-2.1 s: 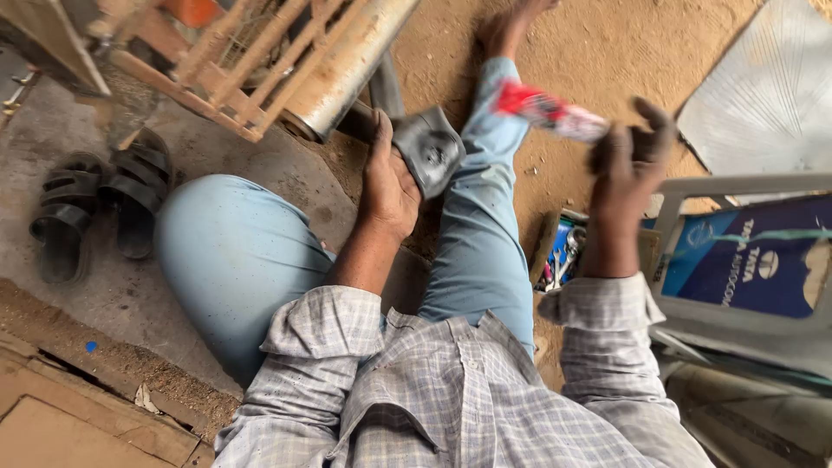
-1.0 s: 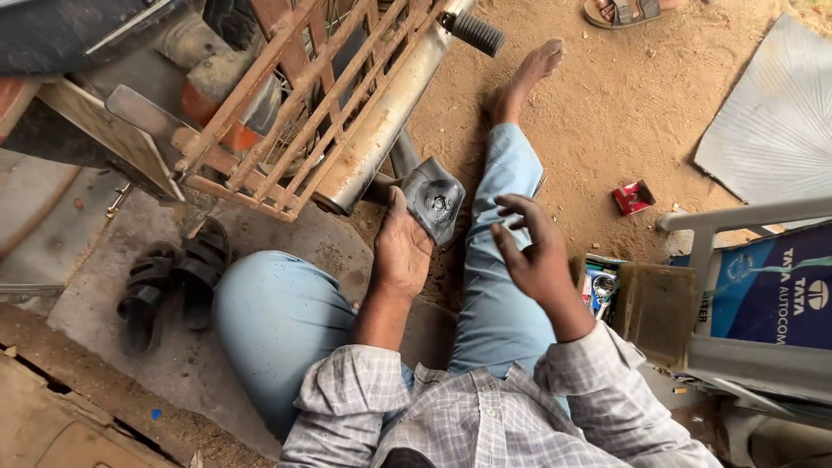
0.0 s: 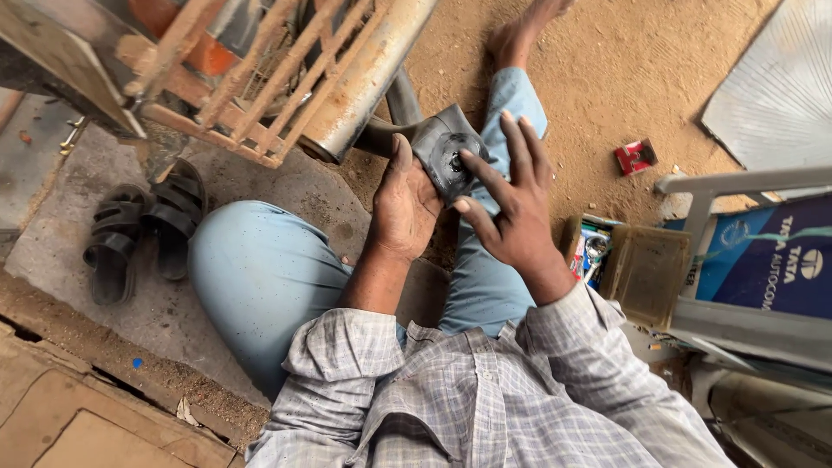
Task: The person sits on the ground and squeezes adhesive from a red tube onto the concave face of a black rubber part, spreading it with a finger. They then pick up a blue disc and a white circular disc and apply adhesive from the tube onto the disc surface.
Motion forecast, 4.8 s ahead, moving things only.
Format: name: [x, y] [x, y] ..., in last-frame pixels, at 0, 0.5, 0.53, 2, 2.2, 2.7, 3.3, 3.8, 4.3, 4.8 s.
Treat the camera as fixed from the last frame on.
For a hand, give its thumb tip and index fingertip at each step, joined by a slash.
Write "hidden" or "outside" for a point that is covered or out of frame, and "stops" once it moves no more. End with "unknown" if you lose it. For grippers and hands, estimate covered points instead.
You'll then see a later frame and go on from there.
right hand: [454, 202]/[467, 156] [463, 213]/[465, 171] [462, 210]/[467, 167] [455, 200]/[456, 153] [468, 213]/[466, 174] [453, 214]/[453, 169] [466, 197]/[468, 154] [451, 223]/[450, 179] [462, 199]/[461, 153] [454, 230]/[448, 186]

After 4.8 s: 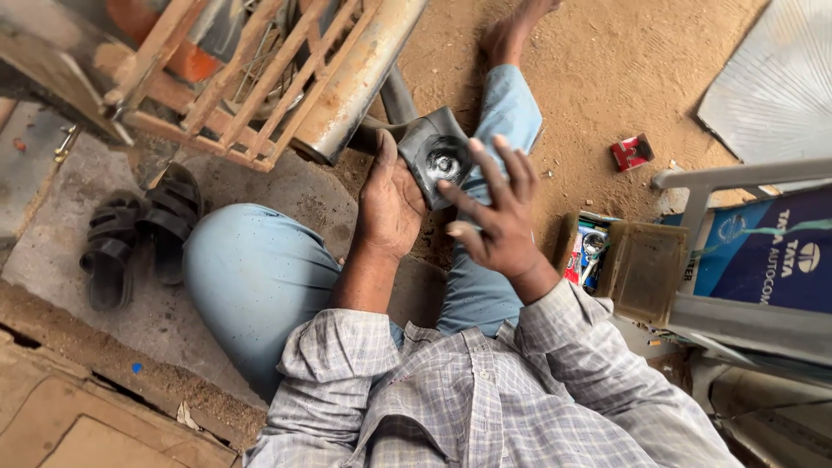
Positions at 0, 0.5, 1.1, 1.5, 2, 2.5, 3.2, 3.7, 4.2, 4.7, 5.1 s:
left hand: [378, 133]/[435, 123] [377, 132]/[435, 123] [377, 135]/[430, 127] [377, 139]/[429, 131] [373, 137]/[423, 127] [383, 136]/[409, 124] [389, 141]/[414, 129] [385, 137]/[431, 125] stops
right hand: [447, 229]/[440, 185] [469, 212]/[463, 172] [467, 199]/[463, 158] [477, 187]/[465, 152] [492, 173]/[463, 146] [487, 212]/[517, 157] [482, 225]/[513, 172] [492, 205]/[516, 166] [480, 217]/[462, 177] [469, 220]/[448, 186] [480, 217]/[458, 185]

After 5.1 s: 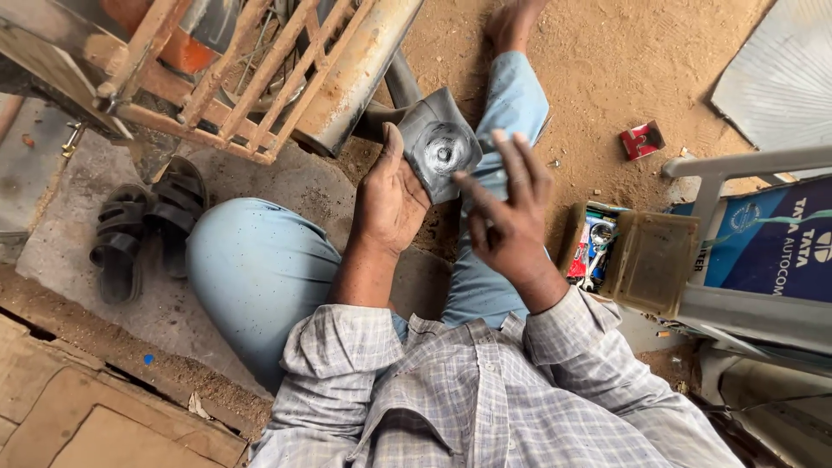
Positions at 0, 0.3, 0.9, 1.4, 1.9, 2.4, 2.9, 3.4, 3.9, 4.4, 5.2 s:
black rubber inner tube: [439, 144] [439, 145] [433, 144] [431, 144] [458, 136] [432, 154] [421, 154] [427, 160] [427, 156] [434, 167] [434, 174]
red and silver adhesive tube: [580, 255] [580, 255] [580, 255] [580, 255] [580, 255] [580, 255] [569, 265] [569, 269] [606, 201] [469, 153] [399, 149]
left hand: [384, 124]/[433, 116] [382, 124]/[431, 110] [378, 125]/[422, 111] [377, 124]/[423, 110] [392, 111]/[440, 96] [362, 165]/[379, 184] [365, 135]/[417, 117] [372, 138]/[417, 120] [376, 133]/[419, 117] [388, 133]/[437, 125] [403, 137]/[433, 136]
right hand: [482, 209]/[460, 176] [487, 209]/[470, 190] [527, 196]/[514, 171] [634, 173]/[620, 171] [614, 246]/[617, 244] [574, 236]/[591, 229] [572, 240]/[581, 233] [577, 240]/[585, 235] [626, 181]/[642, 185] [585, 81]/[569, 111] [498, 113]/[509, 123]

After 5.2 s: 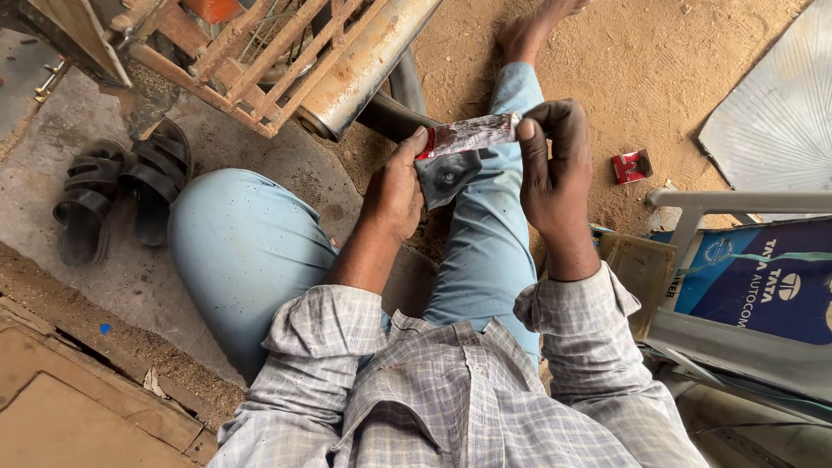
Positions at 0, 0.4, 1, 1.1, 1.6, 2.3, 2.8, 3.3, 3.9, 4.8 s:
black rubber inner tube: [447, 172] [447, 173] [446, 175] [446, 176] [449, 183] [451, 145] [449, 142] [450, 140] [448, 140] [461, 154]
red and silver adhesive tube: [468, 135] [466, 132] [466, 133] [468, 135] [495, 163] [550, 143] [548, 143] [541, 149] [513, 153] [529, 122]
small black tube cap: [523, 126] [522, 116] [544, 124] [553, 116] hidden hidden hidden hidden hidden hidden
left hand: [421, 130]/[451, 133] [419, 132]/[448, 132] [420, 133]/[447, 132] [420, 134]/[447, 132] [438, 132]/[463, 144] [396, 112]/[453, 108] [389, 111]/[451, 103] [388, 109]/[457, 105] [392, 110]/[462, 112] [405, 118]/[471, 119]
right hand: [529, 118]/[536, 129] [533, 125]/[549, 96] [548, 110]/[568, 85] [585, 96]/[592, 81] [514, 163]/[509, 169] [547, 148]/[544, 164] [542, 146]/[536, 156] [537, 152]/[535, 171] [507, 160]/[514, 185] [524, 124]/[522, 142]

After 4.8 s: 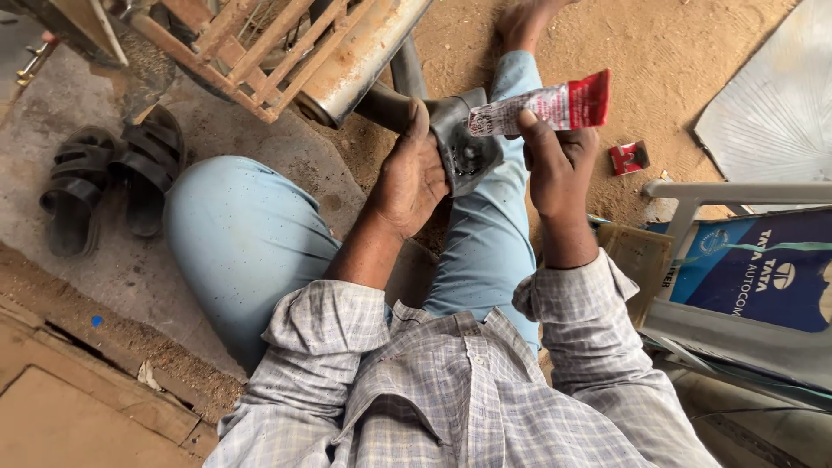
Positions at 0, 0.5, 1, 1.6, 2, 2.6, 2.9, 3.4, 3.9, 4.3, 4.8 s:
black rubber inner tube: [464, 144] [461, 137] [454, 134] [452, 132] [454, 132] [462, 122] [453, 117] [454, 116] [454, 115] [456, 117] [462, 120]
red and silver adhesive tube: [539, 109] [553, 107] [567, 125] [547, 136] [596, 117] [477, 180] [457, 188] [453, 178] [462, 189] [466, 194] [560, 239]
small black tube cap: hidden hidden hidden hidden hidden hidden hidden [513, 183] [471, 183] hidden hidden
left hand: [408, 106]/[474, 108] [404, 102]/[471, 99] [397, 96]/[468, 99] [389, 95]/[465, 98] [394, 100]/[459, 98] [491, 198]/[459, 123] [461, 174]/[455, 140] [461, 185]/[445, 140] [471, 197]/[452, 136] [474, 191]/[455, 143] [486, 202]/[463, 133]
right hand: [528, 114]/[526, 132] [541, 111]/[536, 128] [546, 128]/[544, 152] [537, 143]/[538, 155] [604, 122]/[576, 120] [474, 198]/[445, 214] [480, 213]/[450, 223] [533, 173]/[518, 174] [479, 190]/[482, 148] [469, 185]/[465, 148] [482, 185]/[478, 151]

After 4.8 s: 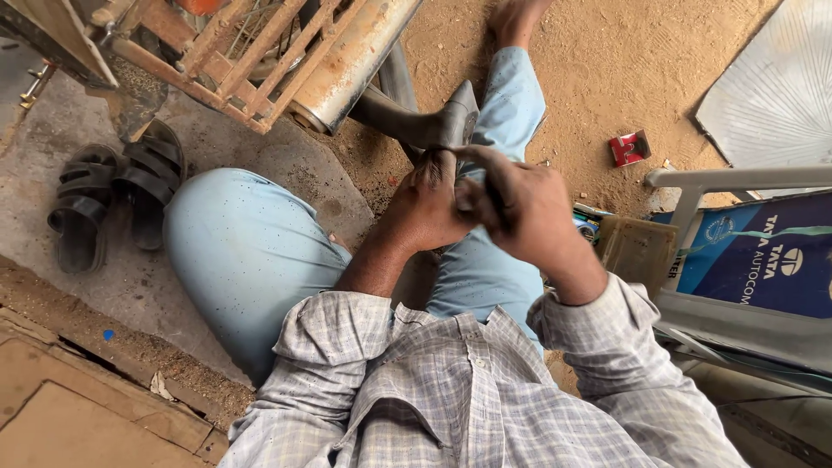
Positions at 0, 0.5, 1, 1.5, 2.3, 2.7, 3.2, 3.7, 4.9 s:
red and silver adhesive tube: [553, 234] [597, 250] [584, 242] stops
left hand: [480, 200]/[454, 132] [379, 110]/[425, 82] [386, 108]/[448, 98] [381, 107]/[456, 96] [380, 108]/[453, 100] stops
right hand: [472, 183]/[467, 150] [622, 214]/[630, 203] [519, 186]/[533, 152] [439, 219]/[446, 170] [465, 198]/[472, 150] [457, 181]/[462, 128] [448, 189]/[446, 132] [460, 194]/[457, 147] [454, 189]/[448, 136]

